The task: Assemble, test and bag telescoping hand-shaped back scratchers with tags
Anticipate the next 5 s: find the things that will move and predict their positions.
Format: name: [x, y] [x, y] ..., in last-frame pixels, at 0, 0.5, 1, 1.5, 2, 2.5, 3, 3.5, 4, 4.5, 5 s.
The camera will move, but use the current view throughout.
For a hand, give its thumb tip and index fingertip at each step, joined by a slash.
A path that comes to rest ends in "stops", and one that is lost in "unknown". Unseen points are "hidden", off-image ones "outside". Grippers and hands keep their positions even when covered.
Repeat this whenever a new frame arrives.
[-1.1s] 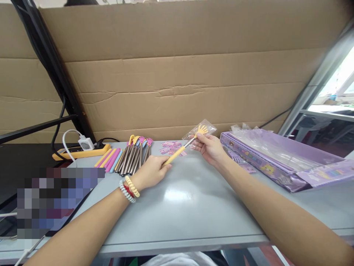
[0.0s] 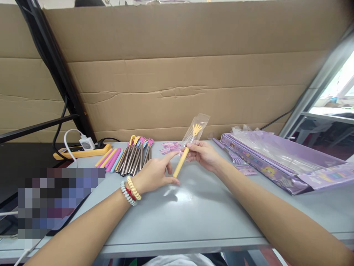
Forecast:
yellow hand-shaped back scratcher: [187, 149] [188, 148] [188, 150] [187, 149] [185, 150] [184, 151] [181, 154] [181, 152] [181, 147] [181, 145] [177, 144]
clear plastic sleeve bag: [196, 129] [201, 123] [204, 125] [196, 133] [190, 135] [187, 141] [183, 144] [183, 143] [181, 144] [181, 144] [177, 143]
left hand: [181, 184]/[180, 152] [177, 182]/[181, 153] [175, 184]/[180, 151] [178, 182]/[176, 146] [177, 185]/[181, 152] [174, 179]/[181, 152] [173, 184]/[184, 162] [173, 181]/[185, 165] [175, 175]/[185, 163] [176, 174]/[181, 166] [176, 172]/[178, 167]
right hand: [186, 145]/[183, 149] [190, 140]/[184, 148] [192, 136]/[182, 150] [178, 153]/[176, 161] [176, 161]/[175, 167] [175, 162]/[176, 169] [175, 167]/[176, 173] [175, 169]/[174, 172] [174, 171]/[174, 176] stops

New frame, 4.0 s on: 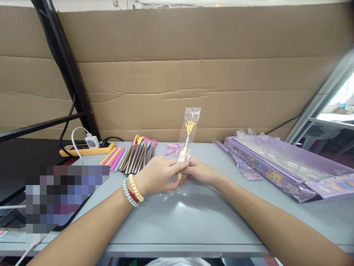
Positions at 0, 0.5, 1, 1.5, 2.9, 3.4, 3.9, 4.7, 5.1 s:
yellow hand-shaped back scratcher: [185, 149] [185, 146] [182, 146] [178, 147] [173, 161] [173, 160] [172, 159] [169, 161] [171, 158]
clear plastic sleeve bag: [186, 146] [185, 146] [182, 145] [178, 146] [176, 164] [176, 165] [176, 165] [169, 160] [171, 158]
left hand: [178, 177]/[189, 166] [179, 176]/[185, 168] [180, 174]/[182, 169] [180, 174]/[180, 170] [180, 173]/[181, 162] [180, 168]/[180, 164] [180, 168]/[180, 165] [184, 192]/[180, 188] [182, 182]/[181, 176]
right hand: [178, 173]/[177, 178] [177, 172]/[178, 179] [177, 172]/[178, 180] [176, 174]/[177, 181] [175, 166]/[184, 181] [196, 189]/[186, 168] [178, 175]/[189, 175] [183, 192]/[188, 188] [180, 178]/[189, 172]

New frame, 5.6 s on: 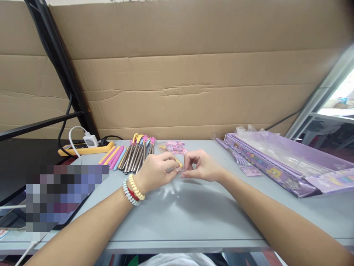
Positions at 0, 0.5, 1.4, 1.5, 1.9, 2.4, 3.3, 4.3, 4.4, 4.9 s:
left hand: [178, 167]/[177, 170] [179, 165]/[177, 169] [179, 163]/[179, 166] [180, 162]/[179, 164] [178, 158]/[178, 162] [178, 158]/[175, 164] [178, 165]/[171, 174] [172, 166]/[169, 175] [173, 167]/[169, 174] [175, 164]/[172, 165]
right hand: [180, 178]/[189, 171] [180, 166]/[186, 167] [182, 163]/[184, 163] [182, 160]/[184, 162] [185, 155]/[188, 161] [184, 151]/[189, 159] [180, 159]/[189, 168] [176, 161]/[185, 167] stops

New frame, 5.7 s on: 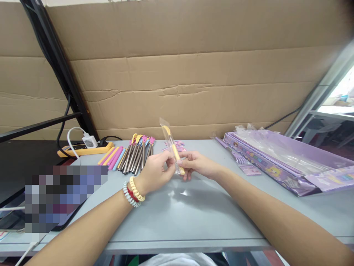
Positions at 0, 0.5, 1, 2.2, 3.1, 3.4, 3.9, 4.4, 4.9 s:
yellow hand-shaped back scratcher: [174, 149] [187, 139] [188, 144] [187, 152] [188, 154] [188, 153] [186, 153] stops
clear plastic sleeve bag: [172, 144] [188, 128] [191, 126] [191, 136] [192, 141] [192, 141] [190, 140] [189, 139] [185, 140]
left hand: [173, 163]/[172, 167] [181, 165]/[176, 147] [180, 171]/[184, 157] [177, 178]/[180, 182] [176, 179]/[175, 184] [176, 179]/[175, 183] stops
right hand: [176, 163]/[172, 162] [177, 161]/[177, 160] [176, 162]/[176, 166] [181, 151]/[186, 159] [187, 145]/[190, 138] [187, 146]/[191, 139] [187, 144]/[189, 142] [183, 149]/[184, 147] [180, 156]/[180, 151]

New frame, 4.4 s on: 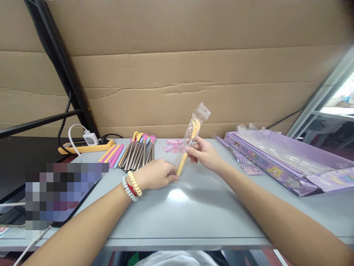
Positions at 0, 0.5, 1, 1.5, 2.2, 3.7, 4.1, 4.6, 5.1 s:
yellow hand-shaped back scratcher: [186, 151] [185, 152] [183, 156] [182, 154] [183, 154] [178, 150] [176, 146] [168, 138] [172, 145]
clear plastic sleeve bag: [190, 138] [187, 139] [182, 152] [185, 149] [185, 151] [180, 147] [180, 144] [171, 135] [175, 143]
left hand: [177, 179]/[173, 182] [179, 177]/[174, 182] [182, 175]/[179, 183] [171, 174]/[170, 179] [168, 168]/[159, 166] [163, 149]/[159, 145] [159, 147]/[157, 144] [151, 142]/[153, 141] [155, 146]/[158, 146]
right hand: [184, 148]/[185, 146] [181, 155]/[181, 150] [187, 145]/[189, 133] [193, 137]/[198, 131] [200, 133]/[202, 142] [191, 152]/[195, 137] [202, 140]/[204, 132] [189, 155]/[188, 148] [190, 153]/[197, 156]

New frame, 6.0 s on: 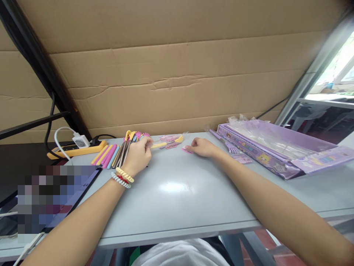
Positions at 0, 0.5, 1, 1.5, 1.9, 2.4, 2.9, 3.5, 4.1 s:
yellow hand-shaped back scratcher: [166, 143] [167, 144] [167, 144] [164, 146] [168, 147] [171, 149] [172, 149] [174, 150] [176, 152]
clear plastic sleeve bag: [169, 140] [169, 141] [170, 141] [167, 143] [170, 145] [173, 147] [174, 147] [176, 148] [177, 150]
small pink tag: [186, 148] [190, 148] [193, 147] [193, 145] [196, 138] [194, 142] [194, 143] [197, 141] hidden
left hand: [148, 146]/[152, 144] [149, 145]/[153, 144] [150, 144]/[152, 142] [146, 145]/[149, 142] [149, 146]/[152, 143] [153, 147]/[154, 145] [155, 147]/[156, 147] [156, 149]/[158, 148] [158, 151]/[160, 151]
right hand: [185, 148]/[193, 149] [187, 153]/[194, 150] [192, 151]/[195, 153] [194, 148]/[196, 150] [197, 141]/[195, 141] [192, 144]/[196, 148] [191, 144]/[196, 149] [195, 144]/[197, 147] [198, 143]/[199, 146]

